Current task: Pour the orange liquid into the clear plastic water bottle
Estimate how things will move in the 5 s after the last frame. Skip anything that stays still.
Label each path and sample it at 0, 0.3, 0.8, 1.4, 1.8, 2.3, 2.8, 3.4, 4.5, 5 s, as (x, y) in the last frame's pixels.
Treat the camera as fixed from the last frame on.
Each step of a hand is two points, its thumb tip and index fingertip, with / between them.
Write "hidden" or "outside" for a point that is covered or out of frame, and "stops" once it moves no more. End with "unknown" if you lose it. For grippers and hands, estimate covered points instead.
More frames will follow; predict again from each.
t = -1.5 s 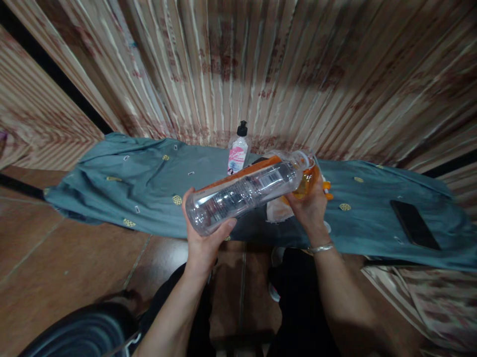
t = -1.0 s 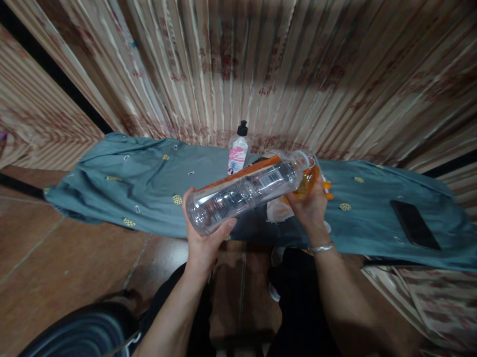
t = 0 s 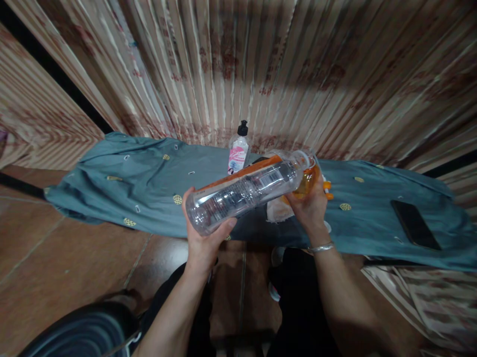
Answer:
large clear plastic bottle: (245, 192) (245, 193) (245, 193) (245, 193) (245, 192) (245, 192) (244, 193) (238, 192) (225, 193) (226, 191)
small bottle of orange liquid: (307, 181) (307, 182) (307, 182) (307, 181) (307, 181) (307, 182) (305, 180) (298, 180) (289, 180) (290, 179)
left hand: (236, 218)/(194, 190) (237, 219)/(193, 190) (237, 219)/(193, 190) (236, 219)/(193, 190) (236, 218)/(194, 190) (235, 219)/(193, 190) (234, 219)/(194, 190) (225, 217)/(193, 191) (212, 214)/(183, 192) (213, 212)/(184, 191)
right hand: (279, 187)/(309, 167) (279, 187)/(310, 167) (279, 187)/(310, 167) (280, 187)/(309, 167) (279, 188)/(309, 167) (279, 188)/(310, 167) (281, 188)/(305, 169) (280, 186)/(300, 166) (275, 186)/(291, 165) (276, 185)/(291, 166)

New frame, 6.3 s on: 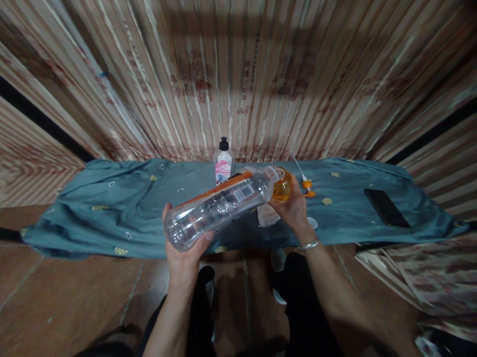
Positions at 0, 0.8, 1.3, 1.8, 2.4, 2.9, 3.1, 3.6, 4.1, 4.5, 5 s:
large clear plastic bottle: (219, 208) (227, 205) stops
left hand: (208, 232)/(168, 205) (215, 228)/(180, 205) (215, 229)/(180, 206) (214, 230)/(181, 206) (215, 228)/(182, 207) stops

